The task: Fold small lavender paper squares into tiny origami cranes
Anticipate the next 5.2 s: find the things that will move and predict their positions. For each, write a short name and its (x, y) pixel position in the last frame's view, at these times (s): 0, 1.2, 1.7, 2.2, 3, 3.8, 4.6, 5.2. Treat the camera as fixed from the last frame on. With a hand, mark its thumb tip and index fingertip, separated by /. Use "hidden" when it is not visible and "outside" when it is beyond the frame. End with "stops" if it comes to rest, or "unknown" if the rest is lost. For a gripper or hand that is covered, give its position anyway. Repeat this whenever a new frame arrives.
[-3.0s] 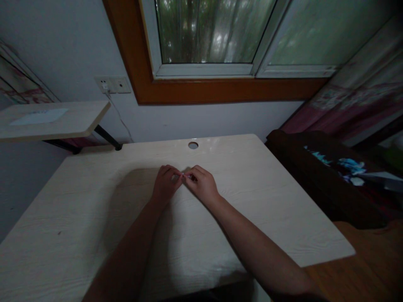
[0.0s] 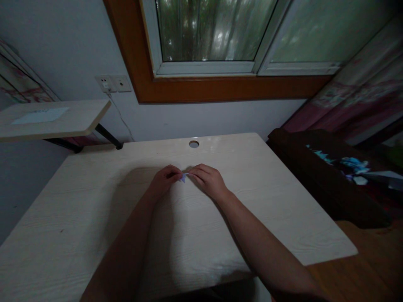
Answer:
left hand: (182, 175)/(181, 176) (178, 169)/(178, 169) (171, 165)/(174, 167) (180, 171)/(179, 168) (180, 173)/(179, 172) (182, 176)/(181, 174) (183, 177)/(181, 174) (182, 176)/(183, 176)

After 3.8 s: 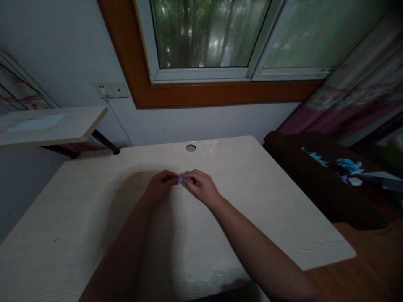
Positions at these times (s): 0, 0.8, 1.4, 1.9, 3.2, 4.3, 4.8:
small folded lavender paper: (180, 180) (181, 179) (181, 180) (181, 179) (177, 192) stops
left hand: (179, 180)/(178, 178) (179, 182)/(178, 178) (179, 181)/(180, 181) (179, 182)/(179, 179) (158, 208)/(162, 195) (162, 203)/(163, 187) (163, 202)/(163, 188)
right hand: (184, 181)/(182, 179) (183, 181)/(182, 180) (183, 182)/(180, 182) (183, 181)/(180, 181) (182, 190)/(180, 193) (179, 188)/(176, 191) (179, 189)/(176, 192)

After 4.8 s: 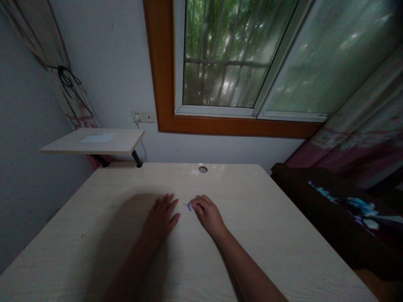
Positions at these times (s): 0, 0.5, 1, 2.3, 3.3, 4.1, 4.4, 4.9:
left hand: (177, 215)/(179, 201) (177, 215)/(179, 202) (177, 216)/(179, 202) (189, 210)/(190, 207) stops

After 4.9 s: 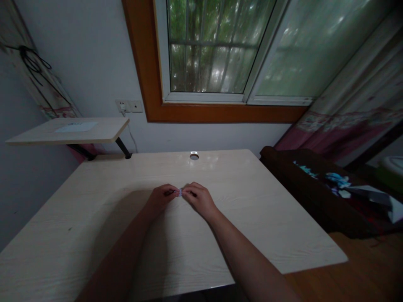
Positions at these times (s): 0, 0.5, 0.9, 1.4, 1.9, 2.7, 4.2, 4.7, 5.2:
small folded lavender paper: (180, 192) (178, 190) (177, 189) (178, 188) (184, 180) (177, 188) (180, 194) stops
left hand: (178, 193)/(180, 193) (177, 190)/(177, 190) (176, 189)/(176, 188) (176, 190)/(176, 186) (175, 189)/(173, 179) (177, 191)/(178, 185) (178, 194)/(179, 194) (178, 192)/(180, 190) (178, 192)/(179, 193)
right hand: (183, 192)/(182, 194) (186, 187)/(184, 188) (186, 187)/(186, 189) (187, 187)/(186, 188) (194, 182)/(193, 183) (186, 190)/(183, 190) (182, 194)/(180, 194) stops

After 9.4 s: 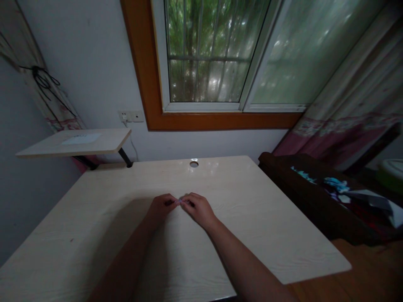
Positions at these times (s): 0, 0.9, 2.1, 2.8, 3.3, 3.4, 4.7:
left hand: (179, 203)/(179, 204) (178, 203)/(178, 204) (178, 207)/(176, 209) (178, 208)/(174, 211) (178, 204)/(177, 206) (178, 204)/(178, 205) (176, 199)/(180, 198)

